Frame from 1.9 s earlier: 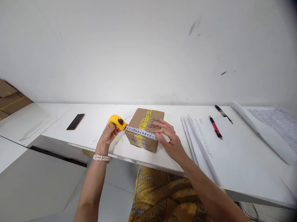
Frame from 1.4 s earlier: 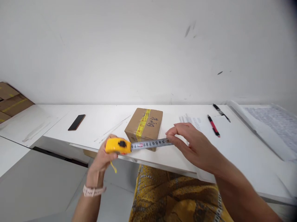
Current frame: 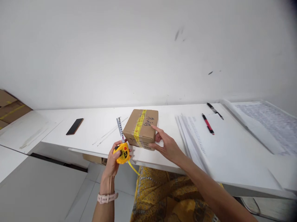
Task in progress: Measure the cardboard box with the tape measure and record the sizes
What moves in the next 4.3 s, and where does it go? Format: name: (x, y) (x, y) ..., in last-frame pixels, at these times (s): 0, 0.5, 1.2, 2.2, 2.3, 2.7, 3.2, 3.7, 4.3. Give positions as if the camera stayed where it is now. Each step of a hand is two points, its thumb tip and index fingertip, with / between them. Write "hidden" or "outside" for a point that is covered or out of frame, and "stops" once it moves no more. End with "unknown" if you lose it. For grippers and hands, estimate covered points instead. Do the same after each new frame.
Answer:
yellow tape measure: (122, 154) (130, 158) (145, 156) (147, 161) (146, 162) (129, 179) (159, 192) (171, 172) (208, 144)
small cardboard box with yellow tape: (141, 128) (154, 128) (154, 130) (155, 128) (155, 128) (150, 132) (143, 125) stops
left hand: (122, 151)/(123, 144) (132, 154)/(133, 141) (149, 151)/(148, 142) (153, 162)/(150, 150) (153, 163)/(150, 150) (131, 182)/(131, 158) (163, 209)/(162, 179) (178, 180)/(166, 149) (213, 150)/(214, 139)
right hand: (150, 144)/(151, 127) (168, 110)/(165, 113) (167, 113)/(157, 109) (167, 111)/(155, 111) (167, 112)/(155, 111) (158, 131)/(149, 126) (202, 147)/(190, 132) (198, 159)/(190, 152) (233, 125)/(228, 124)

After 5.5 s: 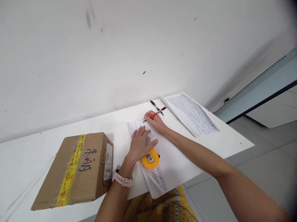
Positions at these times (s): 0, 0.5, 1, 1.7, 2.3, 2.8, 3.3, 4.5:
right hand: (144, 116)/(146, 118) (145, 120)/(150, 122) stops

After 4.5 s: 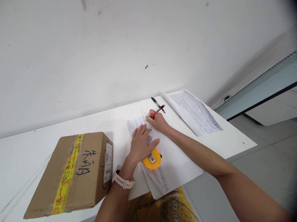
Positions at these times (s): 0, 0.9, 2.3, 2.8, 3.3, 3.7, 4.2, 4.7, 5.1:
yellow tape measure: (152, 158) (152, 154) outside outside outside outside outside outside outside
small cardboard box with yellow tape: (72, 174) (72, 174) (72, 174) (72, 174) (72, 174) (72, 174) (72, 174) (88, 191) (79, 208)
red and black pen: (155, 113) (145, 130) stops
right hand: (147, 118)/(152, 119) (157, 115)/(146, 111) (73, 142)/(84, 140) (66, 153)/(77, 148) (67, 151)/(80, 147) (34, 165)/(50, 149) (112, 196)/(111, 177) (112, 198)/(111, 160) (123, 174)/(108, 160)

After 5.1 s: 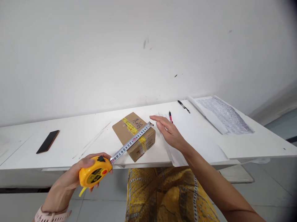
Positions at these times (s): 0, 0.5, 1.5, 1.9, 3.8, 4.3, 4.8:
yellow tape measure: (95, 171) (93, 172) (108, 177) (112, 160) (144, 178) (140, 189) (142, 206)
small cardboard box with yellow tape: (134, 136) (134, 136) (136, 136) (135, 135) (132, 130) (131, 132) (125, 130)
left hand: (93, 163)/(110, 160) (91, 162)/(107, 161) (101, 180)/(112, 161) (108, 164)/(115, 146) unknown
right hand: (158, 124)/(150, 118) (148, 138)/(143, 127) (157, 135)/(154, 123) (145, 126)/(145, 125) (136, 112)/(125, 116) (139, 115)/(127, 111) (157, 133)/(150, 124)

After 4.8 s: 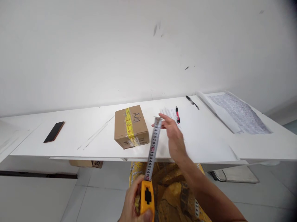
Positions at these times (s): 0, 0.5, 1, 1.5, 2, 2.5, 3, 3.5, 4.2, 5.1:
yellow tape measure: (147, 199) (163, 179) (194, 114) (182, 129) stops
red and black pen: (178, 115) (178, 115) (179, 111) (181, 107) (190, 103) (191, 104) (190, 104) stops
right hand: (164, 127)/(157, 117) (171, 157)/(165, 154) (196, 105)/(195, 106) (182, 105)/(177, 104) (186, 97)/(182, 102) (180, 103)/(183, 105) (181, 105)/(185, 107) stops

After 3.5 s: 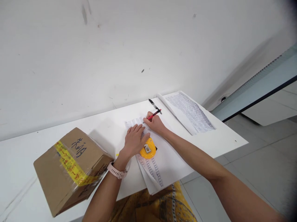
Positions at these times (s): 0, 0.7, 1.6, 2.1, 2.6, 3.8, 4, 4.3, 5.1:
yellow tape measure: (148, 149) (148, 149) (148, 149) (148, 149) (148, 149) (149, 147) (150, 148) (141, 202) outside
red and black pen: (152, 116) (152, 116) (153, 116) (154, 115) (153, 115) (139, 124) stops
left hand: (148, 133)/(145, 128) (148, 133)/(145, 128) (148, 133)/(146, 128) (148, 133)/(146, 128) (148, 134)/(145, 128) (156, 151)/(147, 135) (156, 157)/(148, 142) (157, 218)/(141, 190) outside
right hand: (144, 119)/(149, 121) (145, 120)/(149, 121) (145, 119)/(150, 120) (146, 119)/(150, 120) (146, 119)/(150, 120) (154, 118)/(143, 114) (152, 118)/(145, 115) (144, 143)/(138, 145) (65, 156)/(85, 157)

